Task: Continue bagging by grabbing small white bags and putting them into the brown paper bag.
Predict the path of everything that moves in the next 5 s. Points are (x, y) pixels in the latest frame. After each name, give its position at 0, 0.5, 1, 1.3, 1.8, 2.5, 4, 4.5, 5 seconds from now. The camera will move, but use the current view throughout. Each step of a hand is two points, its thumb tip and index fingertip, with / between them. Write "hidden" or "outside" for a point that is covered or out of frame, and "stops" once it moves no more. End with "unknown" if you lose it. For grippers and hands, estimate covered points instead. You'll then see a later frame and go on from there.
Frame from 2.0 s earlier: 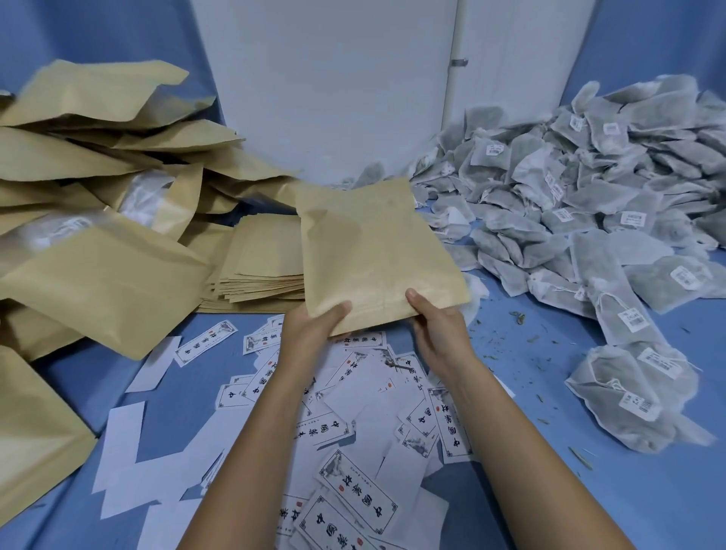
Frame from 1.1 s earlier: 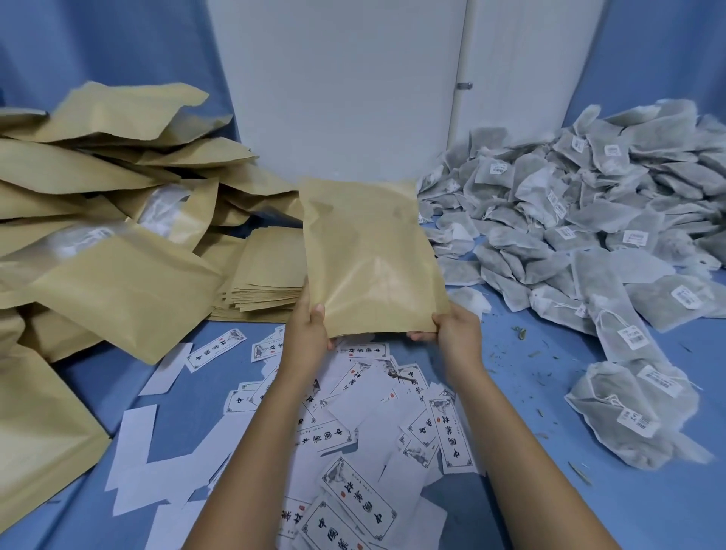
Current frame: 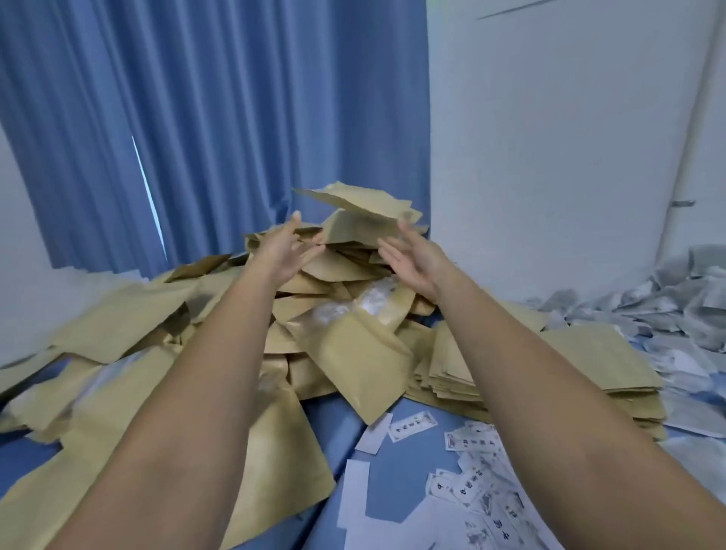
brown paper bag: (358, 202) (330, 392) stops
brown paper bag: hidden (521, 361) (521, 361) (521, 361) (549, 371) (592, 438) (598, 447) (602, 426) (630, 431)
left hand: (301, 215)/(295, 225) (452, 315)/(443, 309) (431, 414)/(444, 364) (431, 405)/(450, 360) (448, 412)/(444, 361) (580, 492)/(589, 466) (708, 476)/(688, 492) (680, 458)/(695, 428) outside
right hand: (395, 222)/(392, 231) (467, 383)/(480, 343) (545, 409)/(525, 382) (547, 403)/(528, 379) (565, 395)/(553, 401) (725, 469)/(713, 456) (692, 479)/outside outside unknown

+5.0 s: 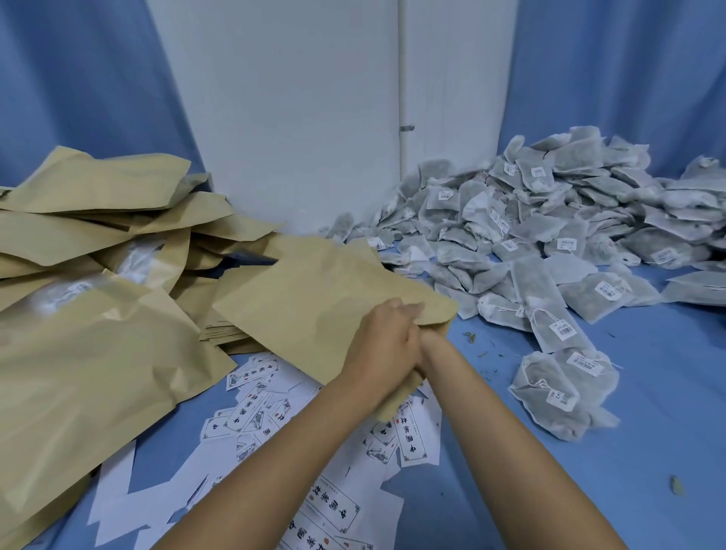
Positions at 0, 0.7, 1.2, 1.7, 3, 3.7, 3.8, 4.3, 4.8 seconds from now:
brown paper bag: (329, 318) (355, 340) (379, 354) (389, 351) (402, 346) (396, 340) (391, 340) (363, 336) (304, 329)
bunch of small white sachets: (565, 390) (565, 390) (551, 380) (500, 307) hidden hidden hidden hidden hidden
long white sachet with barcode tag: (547, 306) (547, 306) (547, 306) (547, 306) (518, 287) (520, 280) (554, 281) (432, 294) hidden
left hand: (404, 319)/(425, 294) (453, 289)/(424, 315) (486, 294)/(455, 318) (474, 282)/(453, 315) (466, 263)/(445, 297) (457, 264)/(439, 296) (454, 264)/(435, 295) (402, 239)/(395, 275) (344, 217)/(323, 257)

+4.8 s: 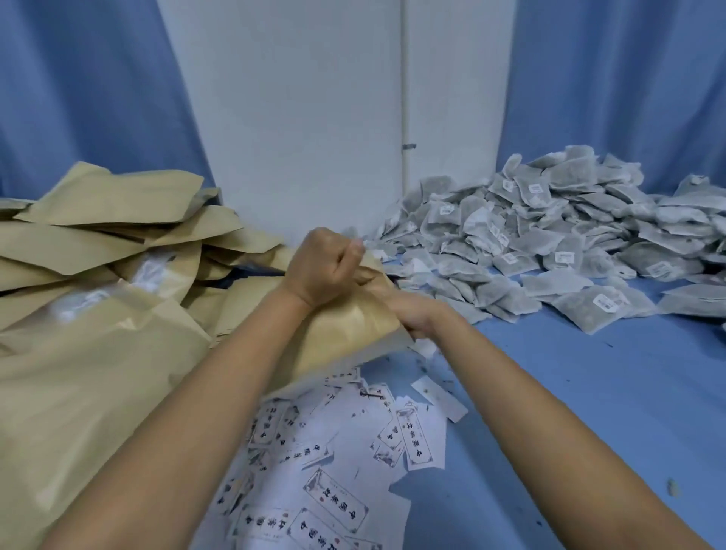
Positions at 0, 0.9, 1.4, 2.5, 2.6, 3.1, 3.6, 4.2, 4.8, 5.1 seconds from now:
brown paper bag: (318, 335) (310, 348) (318, 362) (369, 251) (368, 275) (358, 292) (345, 289) (349, 283) (333, 290) (331, 291)
left hand: (356, 230)/(335, 267) (335, 254)/(322, 290) (376, 277)/(363, 307) (348, 304)/(324, 312) (350, 318)/(353, 325) (327, 326)/(330, 325) (331, 328)/(315, 315) (313, 322)/(314, 291) (311, 341)/(314, 305) (300, 306)/(310, 315)
right hand: (352, 304)/(343, 301) (408, 308)/(403, 317) (353, 312)/(346, 322) (404, 289)/(389, 283) (404, 304)/(391, 299) (404, 309)/(401, 312) (357, 324)/(365, 314) (374, 305)/(376, 325) (325, 326)/(318, 322) (313, 326)/(316, 314)

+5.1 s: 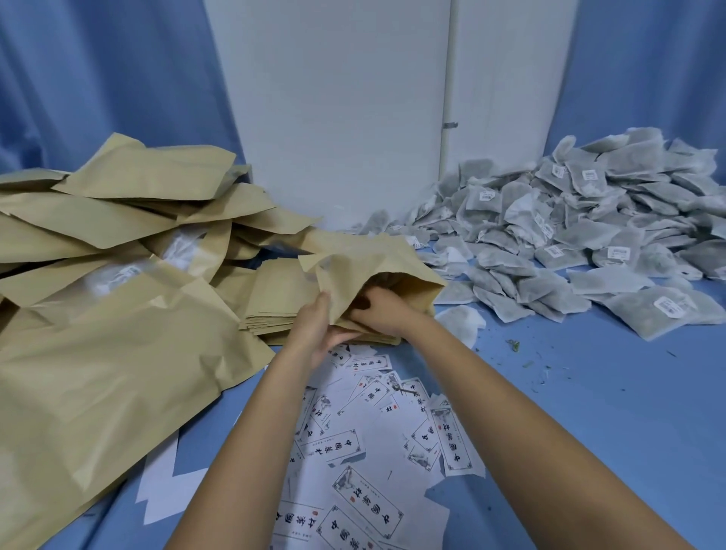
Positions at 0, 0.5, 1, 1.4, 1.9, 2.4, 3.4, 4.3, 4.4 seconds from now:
brown paper bag: (365, 278) (364, 281) (371, 290) (367, 288) (372, 286) (378, 289) (364, 275) (363, 264) (365, 271)
left hand: (333, 293)/(342, 302) (327, 329)/(337, 321) (372, 328)/(375, 321) (362, 346)/(361, 327) (359, 351)/(359, 329) (363, 363)/(364, 339) (359, 353)/(359, 330) (365, 346)/(365, 328) (366, 348)/(366, 330)
right hand: (345, 313)/(347, 301) (381, 300)/(374, 301) (421, 290)/(417, 298) (429, 300)/(434, 298) (435, 315)/(442, 313) (446, 324)/(447, 328) (413, 330)/(410, 339) (384, 350)/(386, 364) (379, 352)/(383, 362)

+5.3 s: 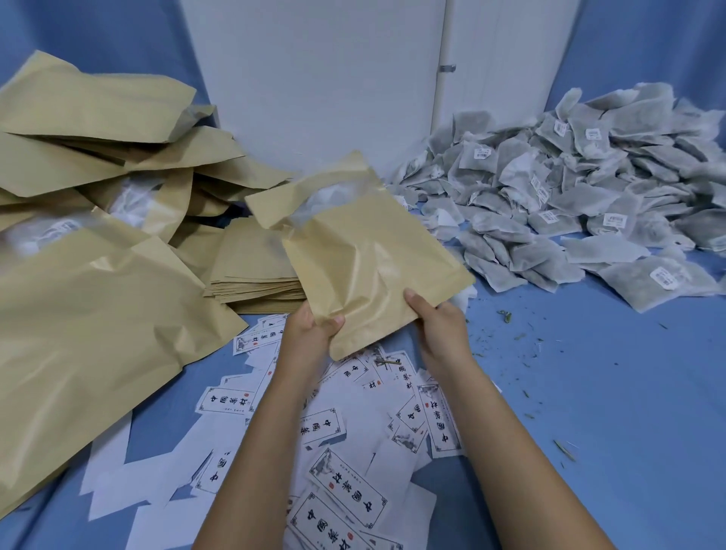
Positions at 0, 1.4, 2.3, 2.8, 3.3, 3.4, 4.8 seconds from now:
brown paper bag: (357, 255) outside hidden hidden hidden hidden hidden
brown paper bag: (255, 255) (255, 255) (283, 245) (344, 304) (348, 328) (354, 324) (357, 320)
left hand: (341, 322)/(342, 298) outside (272, 272)/(276, 242) (339, 372)/(347, 342) (439, 286)/(419, 269) (442, 287)/(419, 261) (430, 277)/(423, 298)
right hand: (404, 293)/(404, 289) outside (311, 297)/(333, 265) (440, 292)/(442, 284) (439, 296)/(417, 291) (441, 295)/(421, 291) (458, 307)/(453, 306)

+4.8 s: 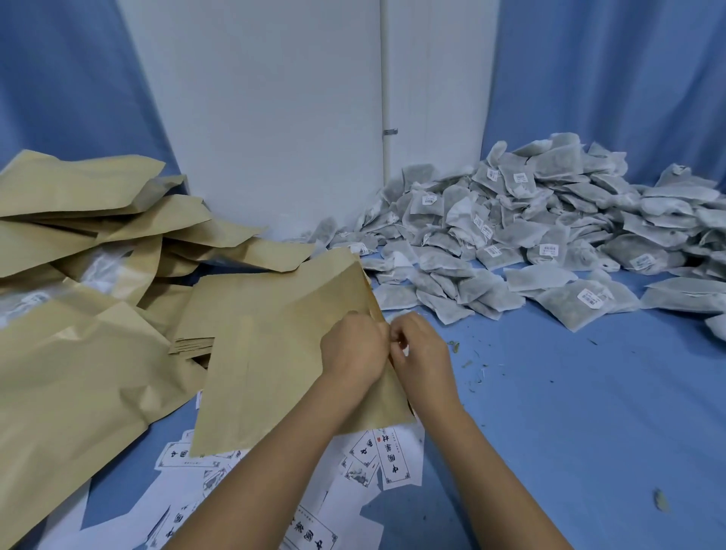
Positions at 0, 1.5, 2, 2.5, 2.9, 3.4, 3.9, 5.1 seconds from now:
brown paper bag: (295, 363) (284, 359) (357, 307) (303, 294) (315, 292) (327, 300) (323, 310) (304, 299)
bunch of small white sachets: (447, 295) (447, 295) (447, 295) (447, 295) (439, 283) (429, 300) (437, 242) (368, 287)
left hand: (371, 317)/(368, 336) (393, 312)/(386, 334) (432, 312)/(429, 302) (381, 218)/(360, 251) (384, 247)/(365, 270) (395, 246)/(375, 275) (389, 251)/(374, 284) (361, 231)/(345, 262)
right hand: (399, 342)/(393, 342) (402, 330)/(380, 327) unknown

